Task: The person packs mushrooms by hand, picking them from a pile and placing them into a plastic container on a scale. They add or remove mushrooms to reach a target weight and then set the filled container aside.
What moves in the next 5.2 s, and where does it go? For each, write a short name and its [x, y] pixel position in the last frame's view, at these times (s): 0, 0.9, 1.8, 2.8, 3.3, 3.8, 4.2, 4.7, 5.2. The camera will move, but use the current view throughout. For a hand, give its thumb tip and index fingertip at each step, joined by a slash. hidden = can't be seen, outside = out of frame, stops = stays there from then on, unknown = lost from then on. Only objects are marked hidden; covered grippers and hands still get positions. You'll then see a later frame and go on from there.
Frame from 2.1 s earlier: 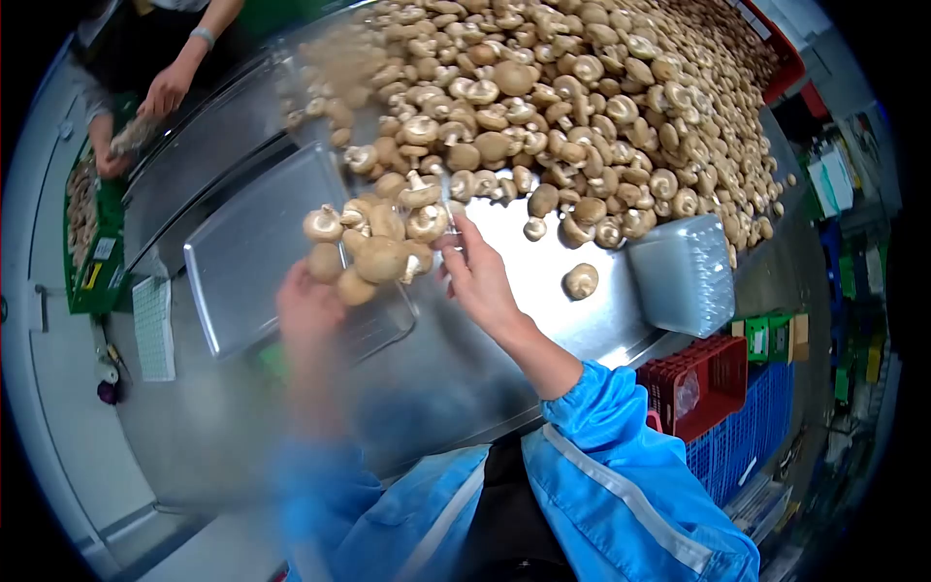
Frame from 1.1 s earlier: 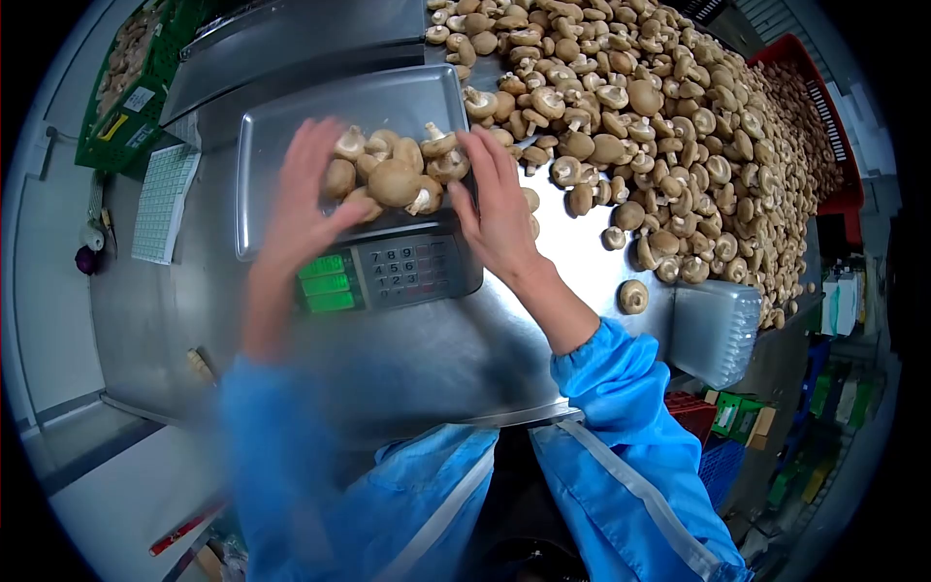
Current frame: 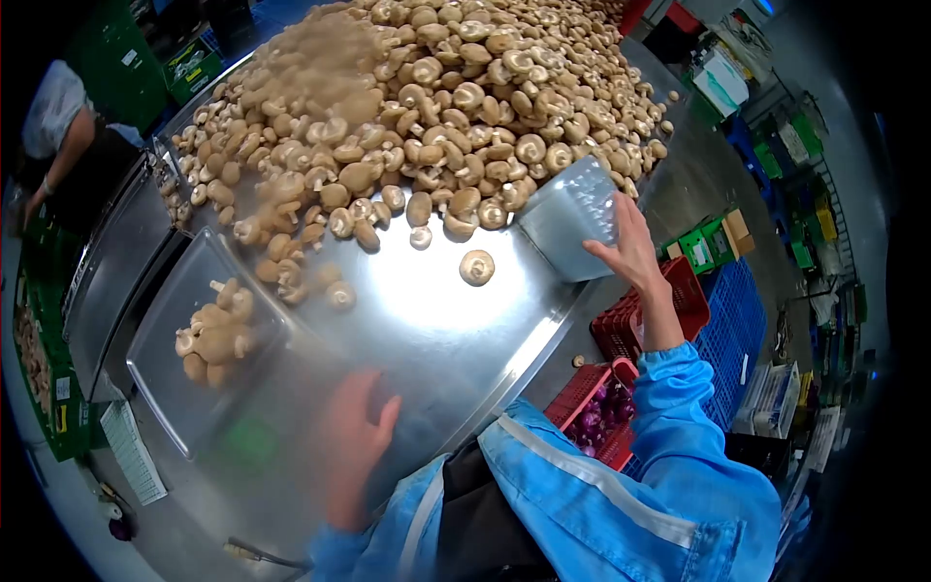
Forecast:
clear plastic mushroom tray: [217, 336] [217, 336] [217, 336] [217, 336] [217, 336] [218, 337] [199, 356] [116, 307] [102, 302]
clear plastic mushroom tray: hidden [503, 361] [456, 251] [435, 295] [457, 292] [449, 278] [391, 299] [291, 316] [222, 344]
brown mushroom with white stem: hidden hidden hidden [408, 335] [415, 356] [415, 356] [415, 356] [415, 356] hidden
left hand: [387, 402]/[375, 375] [478, 350]/[464, 308] [416, 238]/[417, 234] [391, 321]/[394, 312] [284, 406]/[281, 392] [204, 383]/[204, 388] [188, 401]/[187, 405] [120, 362]/[120, 359] [141, 403]/[139, 394]
right hand: [588, 243]/[619, 193] [543, 375]/[530, 311] [496, 241]/[491, 226] [487, 291]/[477, 274] [501, 303]/[494, 290] [489, 295]/[481, 280] [436, 301]/[424, 288] [324, 299]/[314, 283] [248, 322]/[240, 305]

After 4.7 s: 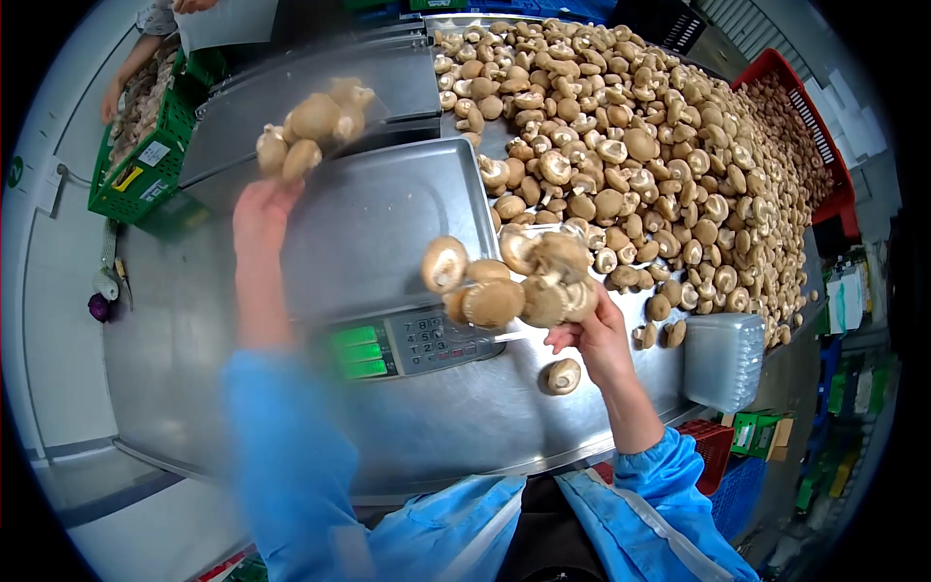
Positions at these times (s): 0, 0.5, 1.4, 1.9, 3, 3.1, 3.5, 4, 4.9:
clear plastic mushroom tray: [314, 128] [292, 111] stops
clear plastic mushroom tray: [508, 281] [408, 252] [420, 251] [399, 250] [435, 251] [427, 244] [416, 244] stops
brown mushroom with white stem: [561, 377] hidden hidden hidden [575, 377] [574, 376] [590, 375] [595, 348] [553, 298]
left hand: [270, 181]/[272, 178] [273, 240]/[272, 229] [386, 237]/[374, 199] [379, 231]/[383, 204] [429, 262]/[415, 233] [441, 251]/[420, 214] [419, 314]/[405, 261] [584, 356]/[608, 336] [573, 376]/[571, 372]
right hand: [577, 297]/[567, 275] [475, 258]/[467, 235] [463, 273]/[481, 217] [449, 246]/[467, 200] [580, 381]/[577, 361] [585, 386]/[580, 367] [749, 378]/[773, 368] [726, 400]/[762, 380] [633, 425]/[592, 422]

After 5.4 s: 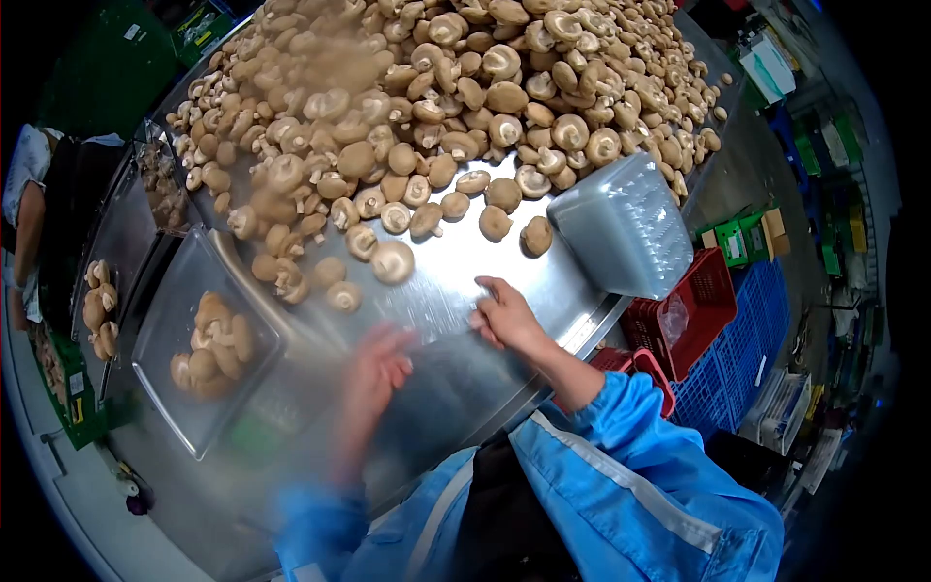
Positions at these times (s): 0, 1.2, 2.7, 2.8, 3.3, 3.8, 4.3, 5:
clear plastic mushroom tray: [212, 346] [212, 346] [212, 346] [212, 346] [212, 346] [219, 347] [178, 407] [162, 451]
clear plastic mushroom tray: [433, 313] [401, 269] [411, 323] [412, 328] [390, 368] [357, 373] [254, 338] [202, 359]
left hand: [392, 342]/[391, 324] [369, 310]/[359, 283] [375, 370]/[373, 365] [379, 374]/[376, 372] [298, 439]/[294, 423] [209, 400]/[206, 396] [181, 454]/[182, 457] [190, 480]/[187, 477]
right hand: [482, 302]/[476, 280] [467, 266]/[460, 248] [476, 317]/[468, 306] [471, 324]/[472, 317] [445, 359]/[431, 337] [413, 368]/[399, 344] [301, 335]/[281, 306] [219, 339]/[222, 323]

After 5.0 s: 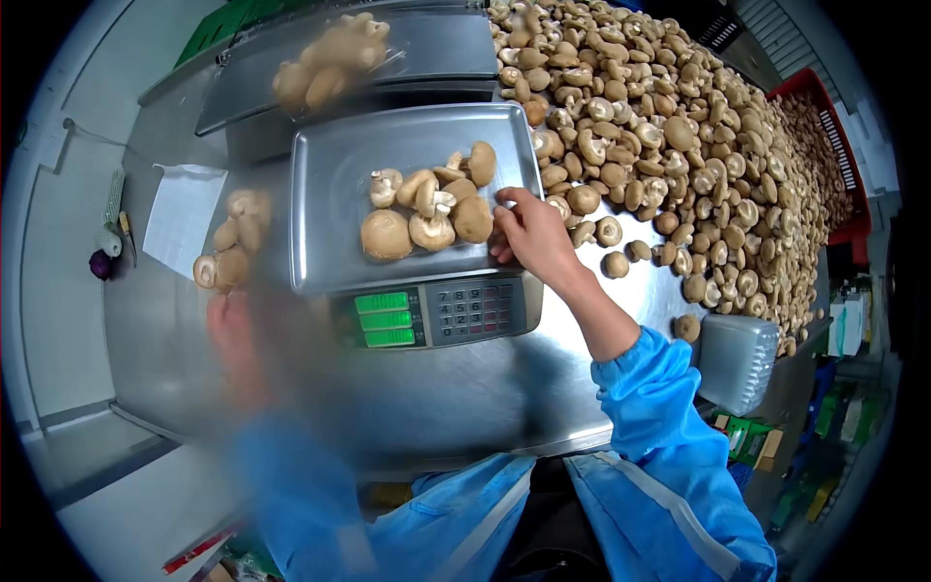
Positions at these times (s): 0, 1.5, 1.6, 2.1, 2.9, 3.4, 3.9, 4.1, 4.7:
clear plastic mushroom tray: [429, 205] [429, 206] [429, 206] [429, 206] [429, 206] [401, 237] [267, 346] [267, 344] [248, 304]
left hand: [231, 299]/[230, 293] [347, 222]/[348, 217] [334, 230]/[335, 222] [336, 237]/[329, 220] [335, 228]/[331, 218] [325, 238]/[326, 247] [239, 381]/[238, 371] [241, 376]/[242, 368] [232, 363]/[238, 363]
right hand: [499, 210]/[497, 200] [543, 224]/[539, 207] [582, 219]/[579, 205] [630, 233]/[636, 206] [534, 214]/[538, 182] [495, 250]/[489, 226] [511, 333]/[503, 311] [716, 313]/[724, 297] [750, 381]/[778, 364]

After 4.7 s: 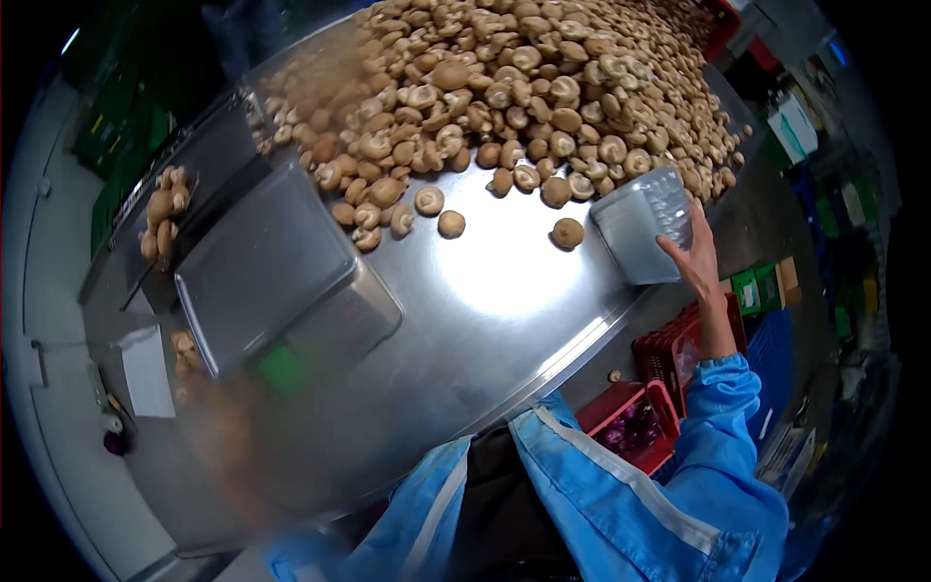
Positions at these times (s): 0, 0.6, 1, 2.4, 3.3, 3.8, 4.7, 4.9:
clear plastic mushroom tray: hidden [662, 207] [612, 243] [417, 164] [332, 242] [277, 278] stops
left hand: [230, 465]/[235, 464] [236, 434]/[222, 430] [318, 394]/[295, 369] [373, 172]/[381, 167] [309, 290]/[271, 257] [260, 326]/[230, 295] [258, 277]/[241, 252] [255, 282]/[235, 253]
right hand: [661, 238]/[687, 201] [661, 238]/[691, 206] [584, 304]/[610, 237] [451, 156]/[444, 160] [399, 228]/[391, 214] [326, 271]/[328, 231] [303, 277]/[294, 228] [330, 244]/[319, 204]

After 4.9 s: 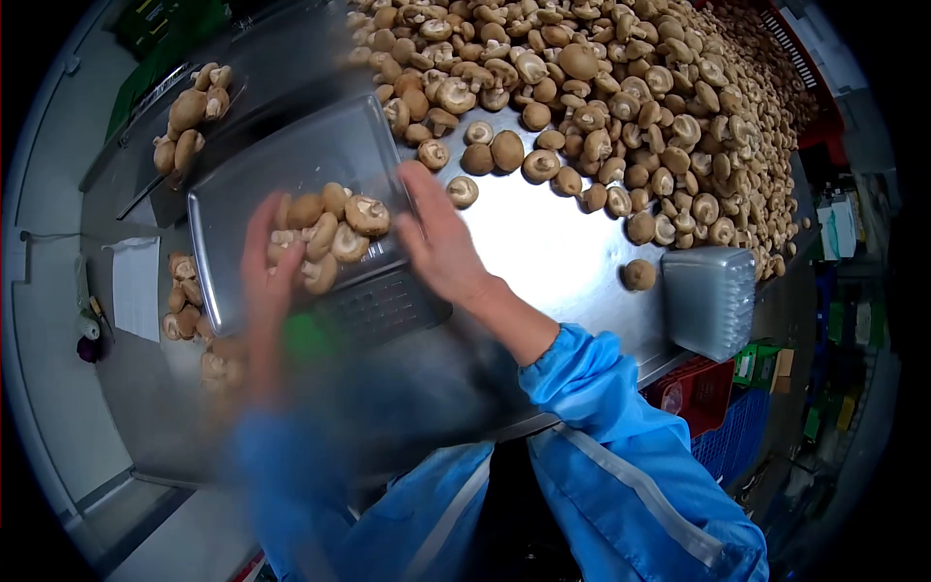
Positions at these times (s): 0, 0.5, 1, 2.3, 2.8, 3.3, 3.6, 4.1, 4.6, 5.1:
clear plastic mushroom tray: [327, 237] [319, 240] [319, 240] [319, 240] [319, 240] [320, 240] [321, 240] [329, 231] [291, 286] [217, 335]
round brown mushroom: [477, 160] [473, 163] [399, 158] hidden hidden hidden hidden hidden hidden hidden
left hand: [297, 243]/[277, 197] [255, 252]/[241, 205] [252, 248]/[250, 214] [216, 260]/[224, 221] [249, 283]/[229, 261] [281, 302]/[276, 279] [287, 302]/[282, 282] [291, 289]/[291, 281] [263, 336]/[266, 335] [221, 389]/[216, 355]
right hand: [407, 222]/[409, 168] [492, 171]/[472, 132] [390, 177]/[388, 121] [521, 319]/[514, 309] [544, 382]/[537, 373] [542, 388]/[533, 381] stops

